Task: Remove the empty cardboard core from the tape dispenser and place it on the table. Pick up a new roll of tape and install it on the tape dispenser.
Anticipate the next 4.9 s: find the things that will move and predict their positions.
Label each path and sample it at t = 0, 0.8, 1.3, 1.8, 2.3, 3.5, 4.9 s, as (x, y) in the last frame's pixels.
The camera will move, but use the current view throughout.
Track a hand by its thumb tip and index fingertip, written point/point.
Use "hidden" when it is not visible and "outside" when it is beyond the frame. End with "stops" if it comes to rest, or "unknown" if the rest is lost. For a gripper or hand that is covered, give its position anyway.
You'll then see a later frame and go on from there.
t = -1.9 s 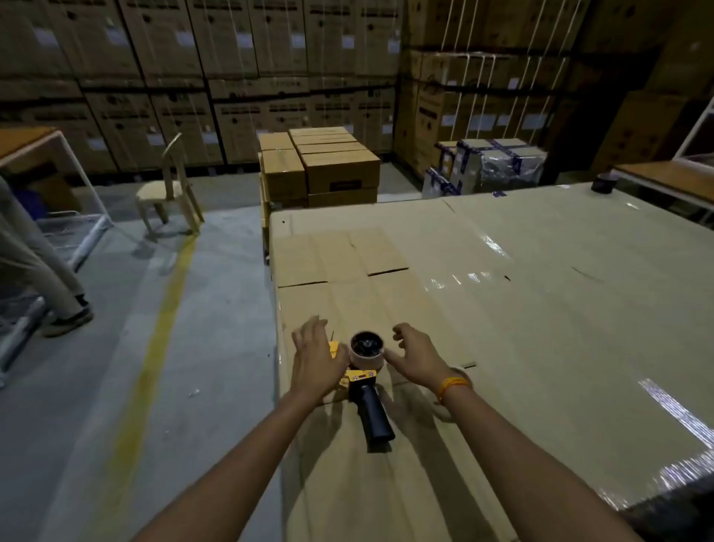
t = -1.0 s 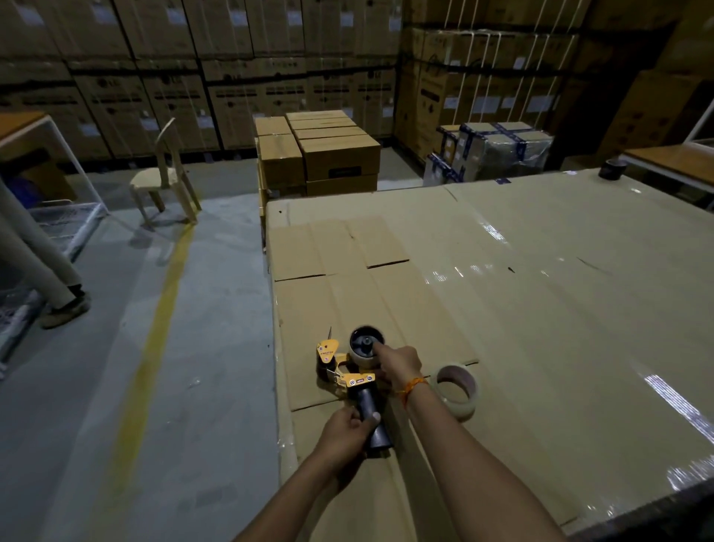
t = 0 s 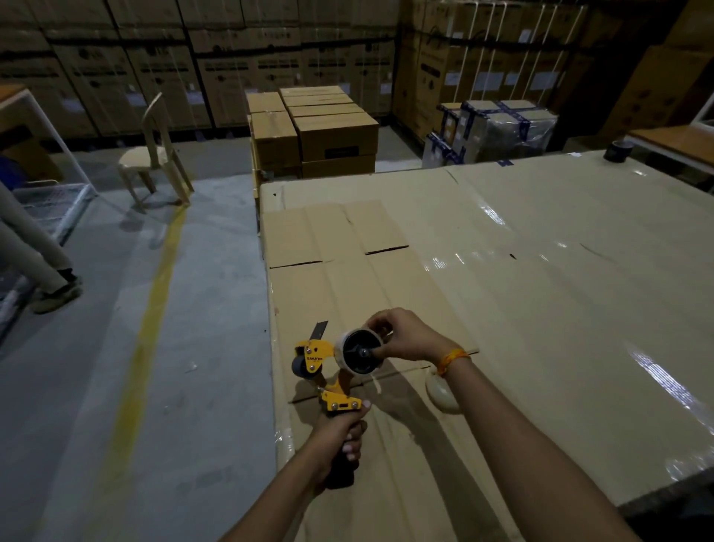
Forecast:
yellow and black tape dispenser: (336, 393) (339, 394) (346, 392) (349, 392) (354, 390) (354, 391) (341, 384)
empty cardboard tape core: (358, 351) (362, 353) (370, 355) (378, 356) (382, 358) (375, 354) (410, 333)
roll of clear tape: (445, 390) (445, 390) (445, 390) (445, 390) (445, 390) (445, 390) (454, 376)
left hand: (373, 409)/(350, 439) (371, 408)/(352, 435) (375, 411)/(356, 433) (377, 413)/(364, 432) (378, 418)/(365, 428) (369, 419)/(364, 423) (374, 432)/(370, 469)
right hand: (372, 355)/(368, 335) (370, 343)/(374, 342) (381, 344)/(383, 339) (393, 344)/(391, 341) (386, 360)/(388, 329) (366, 365)/(380, 333) (431, 391)/(468, 368)

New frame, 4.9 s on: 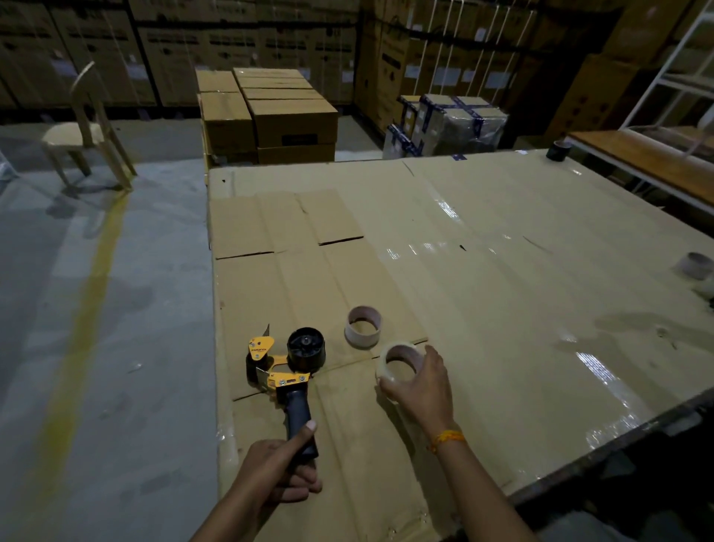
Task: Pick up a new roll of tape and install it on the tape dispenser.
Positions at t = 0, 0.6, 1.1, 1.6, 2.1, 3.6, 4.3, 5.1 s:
roll of clear tape: (400, 365) (333, 340) (294, 336) (289, 334) (292, 341) (292, 348) (293, 350) (295, 342)
left hand: (319, 425)/(316, 463) (297, 421)/(309, 470) (306, 427)/(305, 467) (310, 433)/(302, 466) (310, 431)/(304, 463) (306, 438)/(301, 466) (304, 439)/(302, 461) (297, 351)/(271, 361)
right hand: (378, 381)/(416, 357) (324, 375)/(359, 310) (283, 356)/(315, 319) (279, 356)/(311, 332) (278, 366)/(310, 345) (294, 348)/(337, 322) (327, 356)/(291, 320) (274, 420)/(311, 391)

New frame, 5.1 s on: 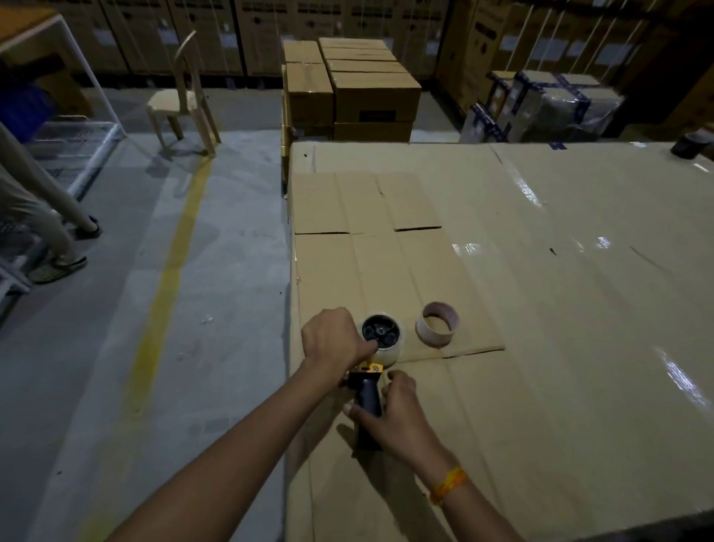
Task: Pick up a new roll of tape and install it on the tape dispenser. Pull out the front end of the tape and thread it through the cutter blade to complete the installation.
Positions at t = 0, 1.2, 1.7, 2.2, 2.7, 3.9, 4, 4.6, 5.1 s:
yellow and black tape dispenser: (367, 369) (367, 368) (369, 367) (387, 369) (391, 372) (382, 391) (386, 394) (390, 396) (390, 404)
roll of clear tape: (380, 336) (377, 334) (376, 333) (389, 336) (390, 336) (380, 380) (382, 382) (385, 379) (387, 390)
left hand: (373, 341)/(348, 347) (341, 340)/(342, 336) (342, 360)/(340, 360) (323, 374)/(322, 373) (325, 380)/(330, 375) (372, 336)/(367, 330) (376, 334)/(371, 331) (386, 322)/(378, 318) (377, 331)/(374, 324)
right hand: (346, 406)/(382, 383) (361, 398)/(376, 392) (369, 399)/(381, 390) (397, 401)/(407, 394) (406, 405)/(421, 401) (375, 430)/(381, 446) (374, 431)/(380, 448) (377, 440)/(373, 448) (377, 444)/(378, 458)

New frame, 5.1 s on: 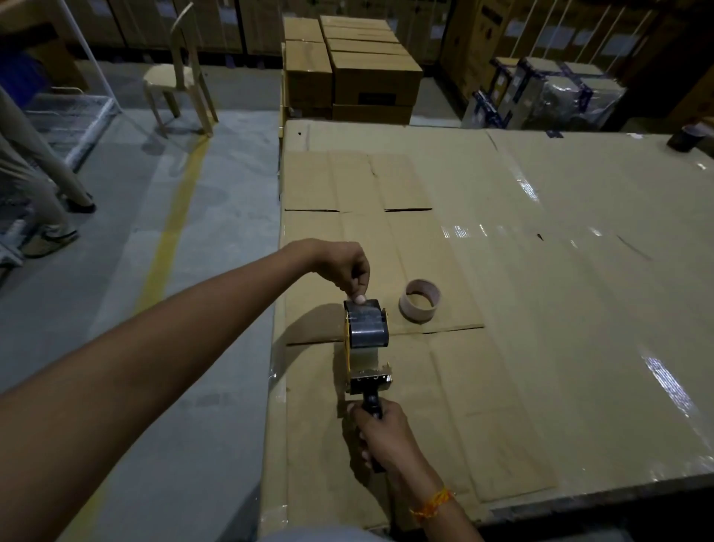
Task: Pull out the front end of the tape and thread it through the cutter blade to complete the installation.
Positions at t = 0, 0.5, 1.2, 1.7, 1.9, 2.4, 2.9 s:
yellow and black tape dispenser: (367, 370) (366, 367) (378, 349) (375, 345) (374, 345) (379, 345) (382, 346)
roll of clear tape: (365, 356) (363, 353) (377, 335) (372, 329) (372, 329) (380, 329) (395, 320)
left hand: (359, 301)/(357, 295) (354, 299)/(359, 299) (354, 300)/(361, 302) (352, 305)/(360, 308) (349, 306)/(359, 309) (357, 300)/(364, 297) (316, 272)/(318, 278)
right hand: (353, 407)/(353, 419) (351, 405)/(352, 420) (377, 352)/(353, 395) (384, 336)/(367, 395) (383, 336)/(370, 395) (364, 346)/(368, 398) (371, 384)/(385, 386)

